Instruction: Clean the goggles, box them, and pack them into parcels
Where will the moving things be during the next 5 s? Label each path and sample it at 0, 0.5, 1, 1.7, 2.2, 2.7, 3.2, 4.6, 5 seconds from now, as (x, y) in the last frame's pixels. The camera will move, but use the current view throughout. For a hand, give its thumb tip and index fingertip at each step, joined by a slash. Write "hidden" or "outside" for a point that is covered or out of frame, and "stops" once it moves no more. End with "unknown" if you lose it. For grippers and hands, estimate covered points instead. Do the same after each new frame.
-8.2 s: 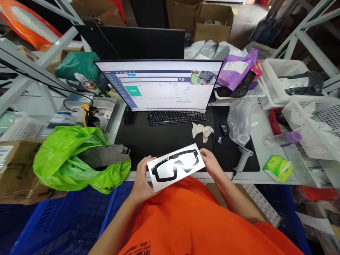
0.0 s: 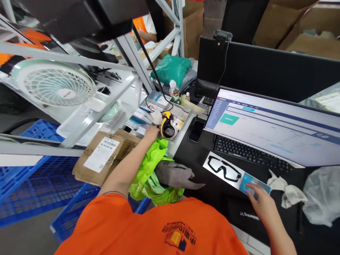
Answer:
white goggles box: (229, 174) (229, 174) (229, 174) (229, 174) (229, 174) (229, 174) (229, 174) (225, 185) (223, 195)
black goggles case: (244, 212) (244, 212) (244, 212) (244, 212) (244, 212) (244, 212) (244, 212) outside (274, 222)
white barcode label: hidden hidden hidden (162, 142) (187, 176) (216, 200) (259, 190) (256, 196) hidden
left hand: (156, 133)/(159, 132) (161, 134)/(160, 134) (153, 130)/(154, 130) (150, 139)/(152, 137) (175, 168)/(178, 165) (211, 198)/(209, 192) (233, 214)/(234, 209) (231, 201)/(238, 180) (231, 214)/(240, 193)
right hand: (247, 190)/(245, 186) (246, 198)/(243, 194) (244, 200)/(242, 196) (241, 204)/(238, 198) (209, 193)/(208, 178) (232, 214)/(227, 197) (278, 202)/(270, 193) outside/(328, 254) (284, 232)/(303, 224)

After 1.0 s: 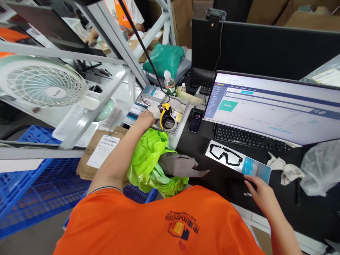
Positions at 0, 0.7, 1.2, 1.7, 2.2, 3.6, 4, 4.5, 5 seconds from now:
white goggles box: (232, 159) (232, 159) (232, 159) (232, 159) (232, 159) (234, 174) (234, 185) (236, 188) (244, 190)
black goggles case: (244, 191) (244, 191) (244, 191) (244, 191) (244, 191) (304, 231) (274, 197) (262, 198) (253, 193)
white barcode label: hidden (162, 134) (191, 164) (220, 183) (259, 171) (257, 177) hidden hidden hidden
left hand: (152, 123)/(152, 124) (150, 131)/(152, 130) (178, 157)/(181, 154) (215, 181)/(213, 176) (236, 194)/(237, 190) (233, 183)/(239, 164) (234, 195)/(241, 176) stops
right hand: (246, 181)/(243, 178) (243, 185)/(240, 180) (214, 176)/(211, 163) (236, 193)/(230, 180) (278, 179)/(270, 172) (334, 243)/(322, 219) (283, 204)/(300, 196) (279, 202)/(281, 196) (271, 201)/(263, 202)

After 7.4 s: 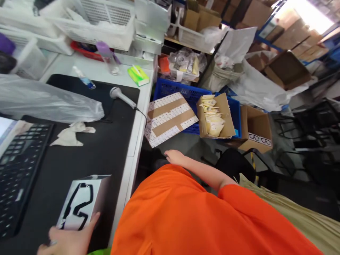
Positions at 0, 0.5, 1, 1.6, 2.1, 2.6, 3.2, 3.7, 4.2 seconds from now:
right hand: (168, 158)/(165, 157) (188, 156)/(186, 155) (217, 131)/(214, 130) (217, 119)/(216, 116) (216, 118)/(214, 118) (216, 118)/(213, 117) (217, 114)/(215, 113) (216, 116)/(212, 112) (212, 116)/(211, 110)

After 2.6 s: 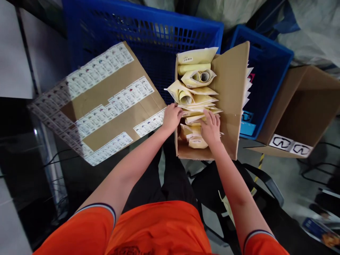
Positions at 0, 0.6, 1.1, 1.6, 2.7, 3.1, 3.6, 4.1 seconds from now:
left hand: (182, 112)/(182, 113) (193, 117)/(194, 110) (193, 124)/(189, 105) (179, 105)/(186, 103) (182, 98)/(184, 100) (185, 99)/(183, 103) (182, 105)/(181, 107) (187, 114)/(188, 113)
right hand: (202, 126)/(198, 121) (206, 118)/(203, 112) (202, 122)/(197, 111) (195, 119)/(196, 103) (196, 120)/(195, 110) (195, 116)/(194, 113) (196, 117)/(192, 110) (197, 116)/(193, 106)

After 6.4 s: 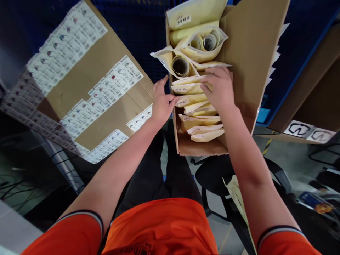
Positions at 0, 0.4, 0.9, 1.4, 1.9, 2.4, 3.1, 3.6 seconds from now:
left hand: (181, 99)/(180, 94) (182, 100)/(180, 95) (193, 115)/(189, 111) (186, 105)/(185, 109) (188, 111)/(186, 116) (185, 119)/(185, 122) (191, 120)/(192, 121) (193, 119)/(195, 117)
right hand: (203, 85)/(201, 85) (207, 104)/(202, 104) (207, 103)/(203, 101) (203, 118)/(199, 110) (206, 117)/(204, 107) (214, 114)/(213, 108) (211, 115)/(207, 109) (200, 109)/(196, 109)

